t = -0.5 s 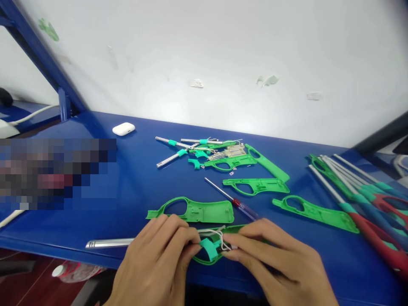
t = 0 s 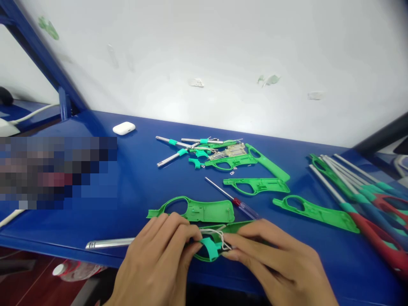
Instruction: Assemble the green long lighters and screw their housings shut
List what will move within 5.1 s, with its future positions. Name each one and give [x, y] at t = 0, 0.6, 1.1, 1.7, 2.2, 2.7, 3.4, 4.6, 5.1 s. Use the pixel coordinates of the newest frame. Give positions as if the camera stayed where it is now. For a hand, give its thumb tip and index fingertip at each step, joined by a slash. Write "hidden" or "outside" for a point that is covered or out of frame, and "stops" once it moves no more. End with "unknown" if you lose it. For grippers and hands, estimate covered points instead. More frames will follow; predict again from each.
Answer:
left hand: [189, 237]/[198, 245] [186, 232]/[200, 231] [171, 233]/[201, 231] [173, 232]/[205, 230] [175, 232]/[204, 232] [177, 235]/[203, 231] [177, 240]/[203, 231] [197, 257]/[212, 248] [200, 252]/[211, 239]
right hand: [231, 245]/[220, 245] [232, 242]/[219, 240] [233, 239]/[220, 241] [235, 236]/[220, 238] [233, 237]/[226, 229] [243, 221]/[221, 224] [240, 235]/[228, 235] [247, 243]/[227, 248] [247, 242]/[225, 246]

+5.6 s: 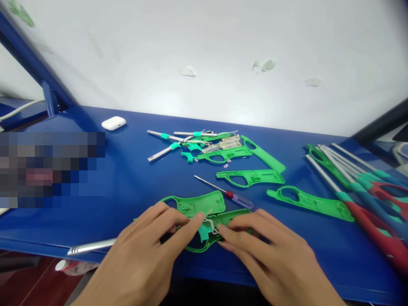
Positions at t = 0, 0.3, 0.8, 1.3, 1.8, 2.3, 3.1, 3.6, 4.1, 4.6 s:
green lighter housing base half: [217, 230] [215, 231] [213, 233] [212, 233] [214, 236] [216, 235] [212, 237] [214, 232] [217, 227] [217, 227]
metal lighter tube with teal collar and wired trigger: [115, 243] [105, 245] [104, 248] [109, 248] [106, 249] [105, 249] [108, 241] [125, 234] [141, 227] [141, 227]
left hand: [165, 234]/[204, 221] [171, 232]/[191, 226] [168, 233]/[190, 225] [167, 235]/[191, 232] [167, 236]/[190, 233] [167, 238]/[189, 230] unknown
right hand: [236, 235]/[218, 240] [230, 240]/[217, 238] [217, 252]/[198, 224] [214, 250]/[197, 225] [230, 223]/[210, 224] [226, 214]/[212, 213] [217, 229]/[207, 220] unknown

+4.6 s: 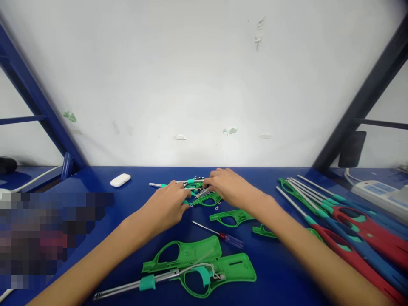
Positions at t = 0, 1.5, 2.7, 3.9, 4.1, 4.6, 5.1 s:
clear lighter gas cartridge: hidden [221, 168] [204, 184] stops
left hand: [187, 206]/[187, 199] [225, 209]/[223, 198] [198, 182]/[199, 179] unknown
right hand: [209, 194]/[208, 187] [217, 169]/[211, 166] [205, 184]/[203, 186] [204, 186]/[201, 185] stops

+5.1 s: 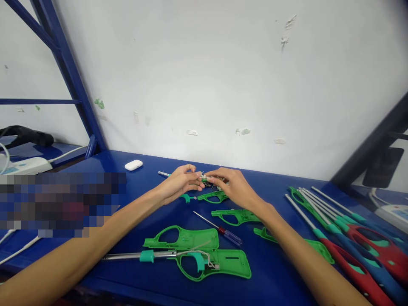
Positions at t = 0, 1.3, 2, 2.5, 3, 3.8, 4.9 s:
clear lighter gas cartridge: [207, 178] [206, 178] [202, 180] [228, 160] [229, 251] [233, 249] [228, 250]
right hand: [208, 179]/[206, 178] [208, 178]/[205, 176] [203, 187]/[202, 180] [229, 164]/[221, 164] [235, 256]/[222, 246] [231, 246]/[224, 251] [225, 248]/[220, 250]

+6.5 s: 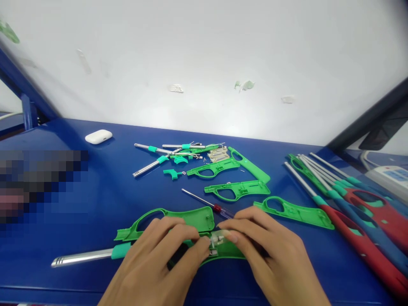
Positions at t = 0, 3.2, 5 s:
metal lighter tube with teal collar and wired trigger: [121, 252] [127, 245] hidden
clear lighter gas cartridge: [226, 236] [229, 242] [228, 246]
left hand: [192, 247]/[212, 243] [178, 263]/[209, 246] unknown
right hand: [230, 229]/[219, 232] [235, 245]/[223, 237] [256, 198]/[232, 187]

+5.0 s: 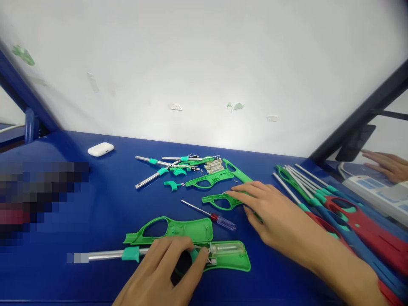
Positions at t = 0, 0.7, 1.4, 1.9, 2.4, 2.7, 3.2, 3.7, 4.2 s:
green lighter housing base half: hidden [209, 261] [207, 263] [207, 263] [207, 263] [207, 263] [203, 268] [202, 269] [206, 269]
green lighter housing cover half: [173, 229] [172, 230] [175, 218] [192, 221] [214, 249] [211, 256] [204, 257] [203, 257] [207, 258]
metal lighter tube with teal collar and wired trigger: hidden [130, 255] [130, 257] [130, 257] [130, 257] [130, 257] [83, 259] [88, 259] [90, 262]
right hand: [247, 206]/[226, 196] [181, 229]/[186, 225] [180, 214]/[188, 217] [216, 188]/[197, 214] [237, 264]/[225, 242] [234, 266]/[223, 244] [224, 267]/[215, 247] [228, 266]/[212, 245] [239, 258]/[220, 246]

